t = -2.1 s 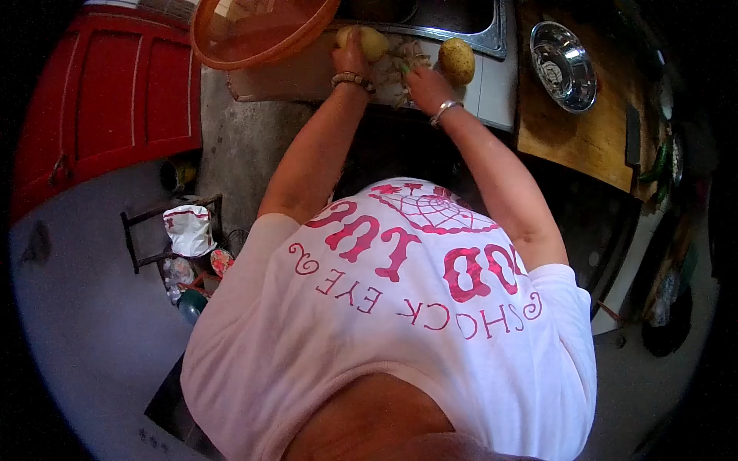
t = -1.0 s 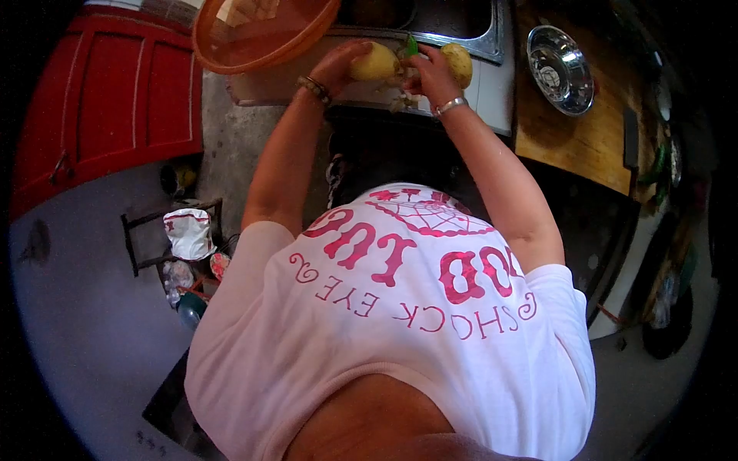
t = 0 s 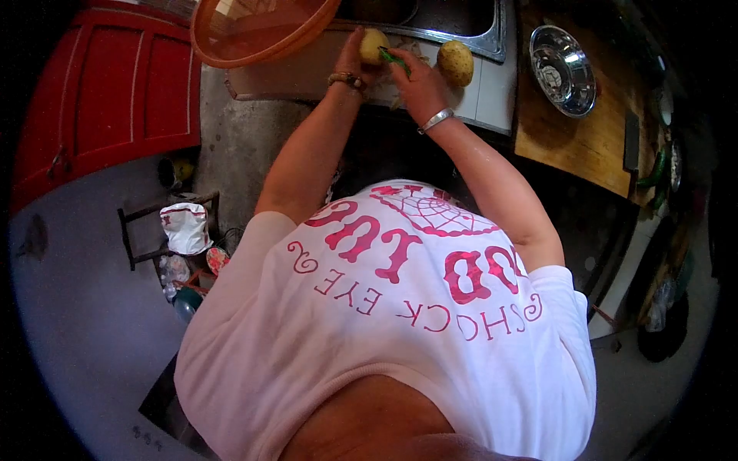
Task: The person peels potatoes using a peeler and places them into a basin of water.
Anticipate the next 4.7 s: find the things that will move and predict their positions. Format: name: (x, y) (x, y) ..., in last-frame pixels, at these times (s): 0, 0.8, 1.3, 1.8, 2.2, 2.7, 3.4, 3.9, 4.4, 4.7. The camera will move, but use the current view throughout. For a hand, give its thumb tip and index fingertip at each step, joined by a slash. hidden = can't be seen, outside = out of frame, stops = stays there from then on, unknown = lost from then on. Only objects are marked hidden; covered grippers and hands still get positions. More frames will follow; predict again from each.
smaller yellow potato: (372, 46) (366, 46) (362, 51) (370, 44) (379, 42) (386, 42) (392, 39) outside (384, 1) (368, 20)
green vegetable peeler: (393, 59) (394, 64) (380, 66) (399, 62) (383, 69) (399, 59) (395, 71) (401, 71) (404, 57) (406, 54)
left hand: (360, 30)/(369, 36) (349, 30)/(363, 32) (345, 34)/(365, 36) (344, 33)/(364, 33) (351, 31)/(374, 33) (353, 30)/(374, 33) (359, 27)/(370, 31) (336, 11)/(371, 10) (342, 18)/(375, 15) (337, 31)/(362, 26)
right hand: (393, 66)/(395, 56) (398, 68)/(394, 65) (389, 77)/(388, 68) (405, 70)/(401, 62) (392, 76)/(392, 65) (404, 69)/(406, 55) (400, 76)/(400, 61) (410, 81)/(413, 71) (378, 61)/(411, 46) (397, 65)/(414, 50)

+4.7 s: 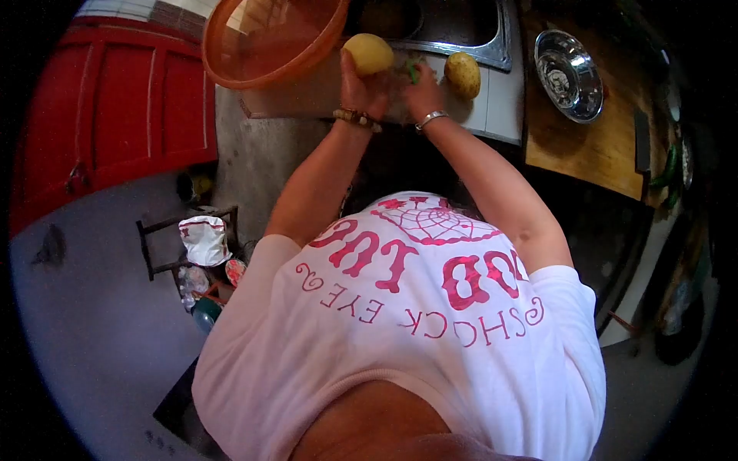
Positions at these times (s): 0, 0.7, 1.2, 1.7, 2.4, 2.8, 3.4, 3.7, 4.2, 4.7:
smaller yellow potato: (368, 54) (313, 2) (283, 25) outside stops
larger yellow-brown potato: (462, 75) (462, 75) (462, 75) (462, 75) (462, 75) (460, 67) (406, 78) (397, 81) (395, 75) (377, 51)
green vegetable peeler: (412, 70) (421, 85) (423, 86) (439, 84) (490, 71) (494, 72) (447, 66) (420, 65) (418, 67) (411, 87)
left hand: (342, 52)/(367, 45) outside (275, 23)/(287, 26) (410, 67)/(410, 58) (410, 70)/(409, 58) (476, 81)/(449, 61) (408, 82)/(397, 59) (386, 70)/(394, 64) (385, 59)/(397, 59) (358, 39)/(371, 42)
right hand: (404, 82)/(420, 65) (417, 93)/(425, 86) (420, 96)/(426, 87) (436, 92)/(438, 88) (486, 76)/(488, 71) (490, 72)/(486, 73) (446, 75)/(448, 69) (428, 71)/(428, 63) (415, 73)/(419, 66) (414, 96)/(417, 89)

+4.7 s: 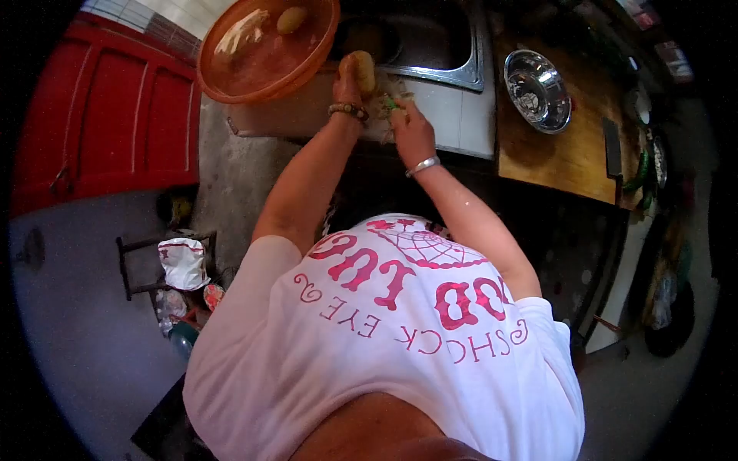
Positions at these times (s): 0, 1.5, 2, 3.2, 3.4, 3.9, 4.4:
larger yellow-brown potato: (361, 74) (362, 91) (369, 92) (352, 86) (358, 92) (371, 94) (379, 82)
green vegetable peeler: (392, 104) (376, 122) (395, 86) (389, 98) (390, 86) (389, 87) (387, 103)
left hand: (345, 61)/(356, 65) (347, 78)/(367, 79) (358, 77)/(370, 80) (338, 73)/(353, 74) (346, 79)/(360, 81) (362, 80)/(378, 84) (367, 71)/(386, 77)
right hand: (394, 111)/(397, 105) (379, 126)/(383, 118) (402, 88)/(402, 90) (393, 99)/(394, 95) (398, 88)/(398, 87) (390, 91)/(393, 84) (388, 109)/(392, 102)

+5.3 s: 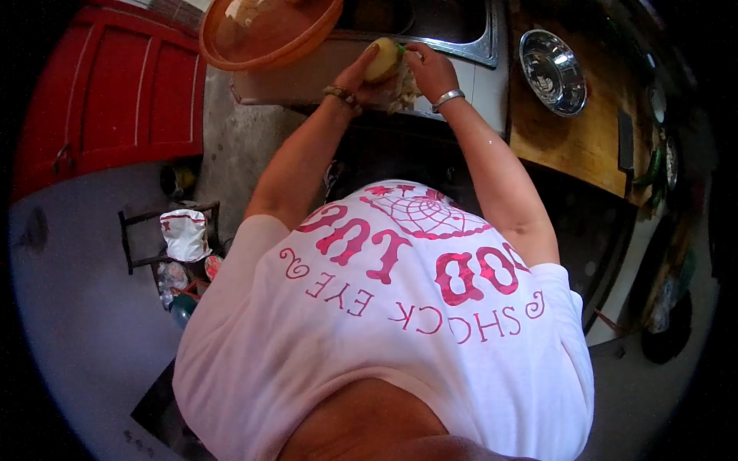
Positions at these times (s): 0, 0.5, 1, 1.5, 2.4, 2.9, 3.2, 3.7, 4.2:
larger yellow-brown potato: (383, 60) (371, 46) (378, 54) (362, 41) (370, 55) (369, 51) (369, 50) (376, 59) (376, 59)
green vegetable peeler: (401, 50) (408, 47) (399, 48) (394, 65) (386, 60) (379, 62) (395, 69) (404, 47) (399, 58)
left hand: (371, 47)/(384, 51) (355, 31)/(370, 34) (371, 44)/(382, 48) (346, 29)/(366, 32) (359, 44)/(374, 49) (354, 39)/(379, 47) (352, 39)/(374, 45) (368, 49)/(381, 52) (370, 50)/(378, 51)
right hand: (406, 56)/(407, 50) (416, 46)/(417, 46) (399, 53)/(402, 49) (400, 64)/(398, 66) (388, 67)/(393, 61) (385, 70)/(389, 65) (398, 68)/(397, 71) (413, 50)/(413, 50) (403, 64)/(408, 62)

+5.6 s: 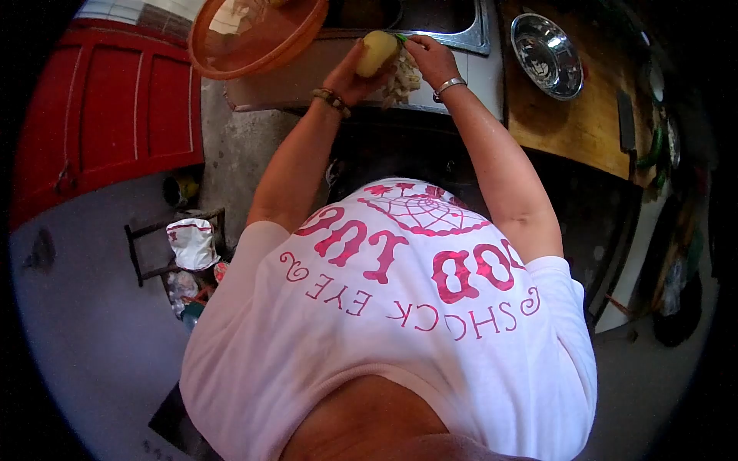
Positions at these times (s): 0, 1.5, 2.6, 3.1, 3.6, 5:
green vegetable peeler: (401, 39) (406, 61) (405, 44) (393, 58) (383, 75) (405, 37)
left hand: (361, 44)/(379, 45) (342, 35)/(369, 37) (374, 41)/(381, 46) (370, 35)/(396, 42) (363, 33)/(378, 37) (374, 38)/(388, 43)
right hand: (408, 43)/(410, 41) (414, 51)/(411, 59) (402, 52)/(406, 50) (394, 66)/(398, 57) (391, 77)/(392, 73) (411, 42)/(412, 41)

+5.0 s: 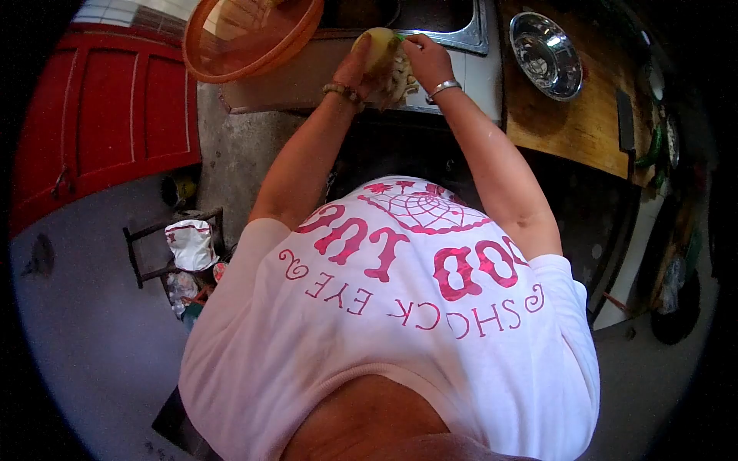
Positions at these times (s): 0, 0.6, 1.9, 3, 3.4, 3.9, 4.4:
larger yellow-brown potato: (378, 50) (382, 42) (359, 40) (372, 58) (377, 58) (377, 52) (355, 41)
green vegetable peeler: (399, 38) (384, 61) (407, 61) (403, 48) (403, 49) (388, 58) (400, 69)
left hand: (367, 39)/(382, 44) (361, 33)/(389, 40) (330, 39)/(364, 33) (363, 48)/(372, 48) (373, 50)/(377, 50) (368, 40)/(383, 47) (338, 31)/(359, 31)
right hand: (404, 43)/(406, 41) (392, 70)/(395, 61) (412, 55)/(403, 55) (407, 52)/(405, 51) (406, 55)/(410, 51) (392, 66)/(395, 57) (402, 72)/(400, 71)

